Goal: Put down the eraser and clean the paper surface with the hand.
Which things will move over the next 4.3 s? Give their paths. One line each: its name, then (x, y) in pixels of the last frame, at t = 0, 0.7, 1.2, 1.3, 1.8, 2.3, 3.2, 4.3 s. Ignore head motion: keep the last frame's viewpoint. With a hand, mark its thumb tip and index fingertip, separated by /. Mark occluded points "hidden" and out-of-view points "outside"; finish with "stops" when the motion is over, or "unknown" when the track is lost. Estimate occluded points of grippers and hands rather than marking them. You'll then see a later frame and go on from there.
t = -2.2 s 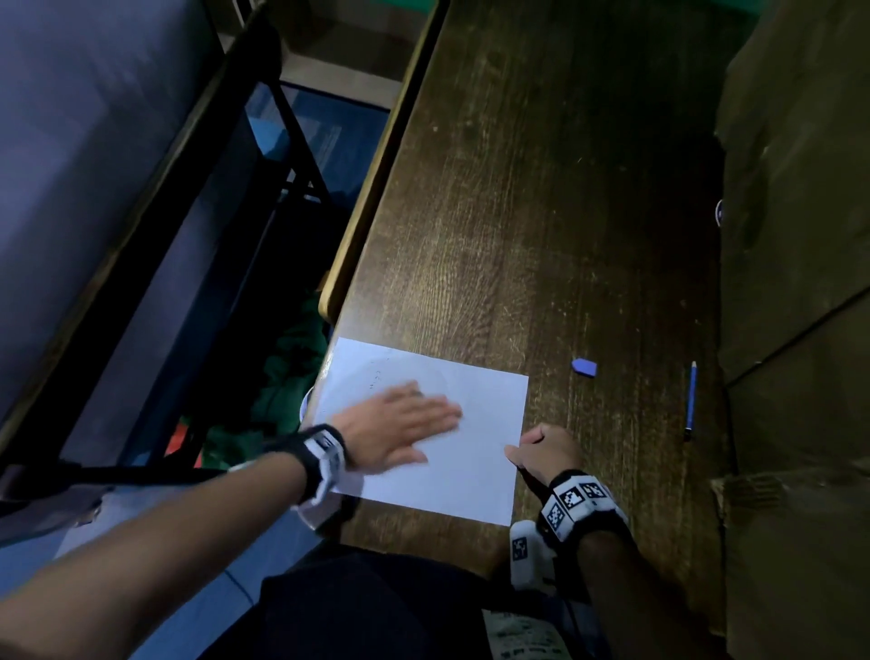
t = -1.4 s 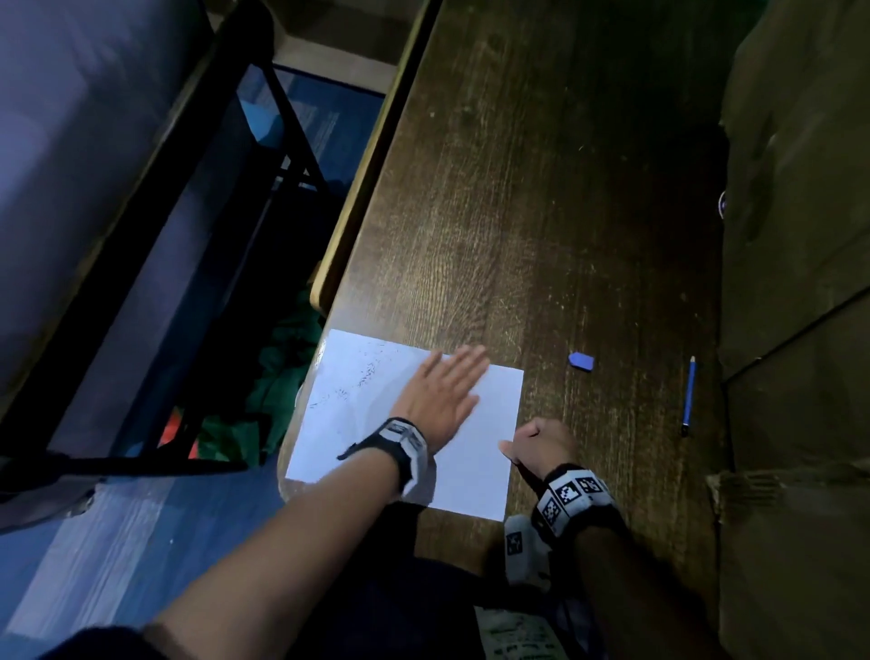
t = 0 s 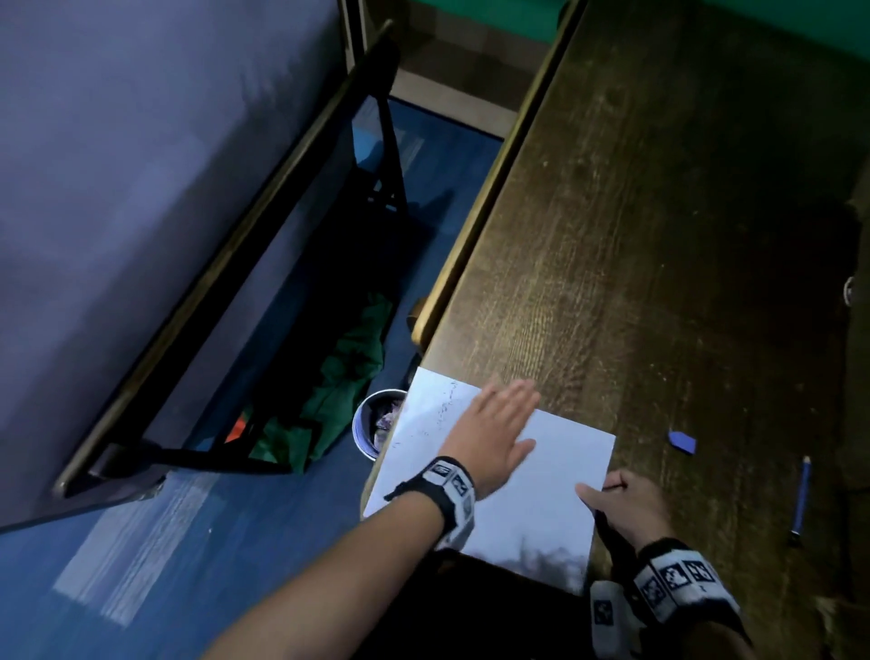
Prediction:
left hand: (531, 436)/(532, 389) (514, 461)/(524, 415) (517, 430)/(524, 385) (480, 395)/(480, 356) (437, 468)/(470, 436) (474, 510)/(510, 481) (443, 413)/(436, 369) (471, 414)/(467, 368)

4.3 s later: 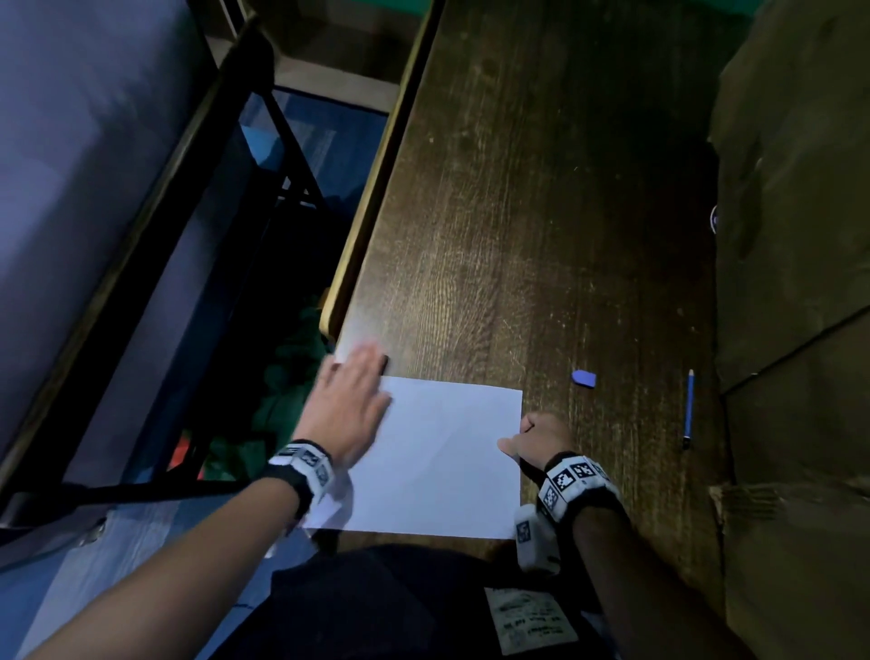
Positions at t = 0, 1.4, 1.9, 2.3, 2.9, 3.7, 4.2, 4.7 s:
white sheet of paper: (419, 456) (418, 437) stops
left hand: (385, 391)/(377, 348) (425, 425)/(423, 388) (490, 427)/(497, 383) (355, 382)/(340, 346) (330, 393)/(320, 352) (446, 429)/(457, 387) (349, 383)/(338, 347) (368, 397)/(360, 360)

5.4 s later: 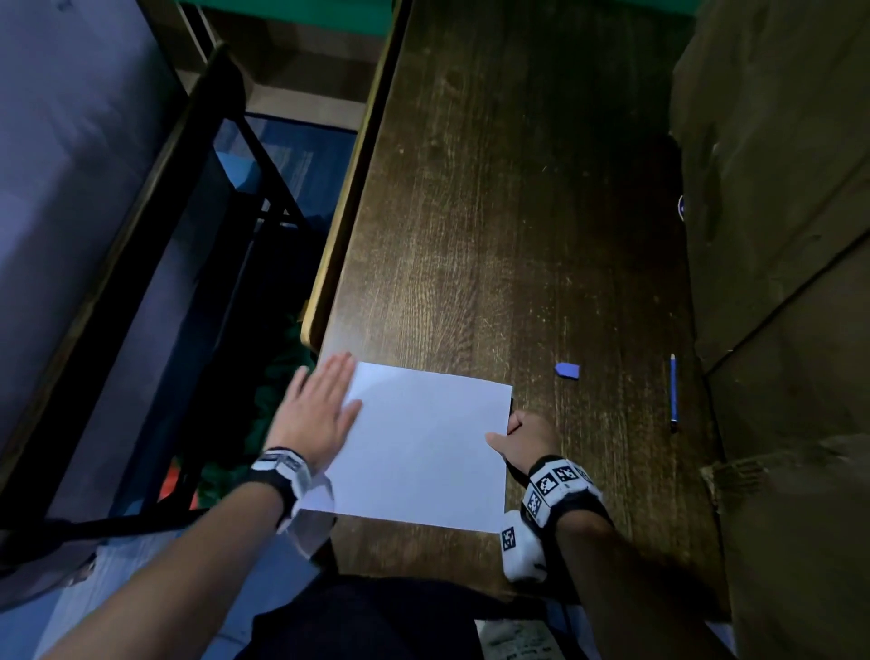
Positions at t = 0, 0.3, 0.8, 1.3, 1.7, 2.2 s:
white sheet of paper: (408, 442) (405, 443) (405, 448) (402, 447) (415, 457) (427, 453)
left hand: (354, 399)/(344, 363) (452, 434)/(455, 389) (347, 395)/(330, 360) (348, 435)/(341, 393) (329, 474)/(316, 431) (338, 475)/(320, 412)
right hand: (492, 438)/(506, 440) (491, 441)/(506, 438) (489, 442)/(504, 443) (488, 442)/(502, 445) (498, 448)/(512, 455) (497, 452)/(516, 455)

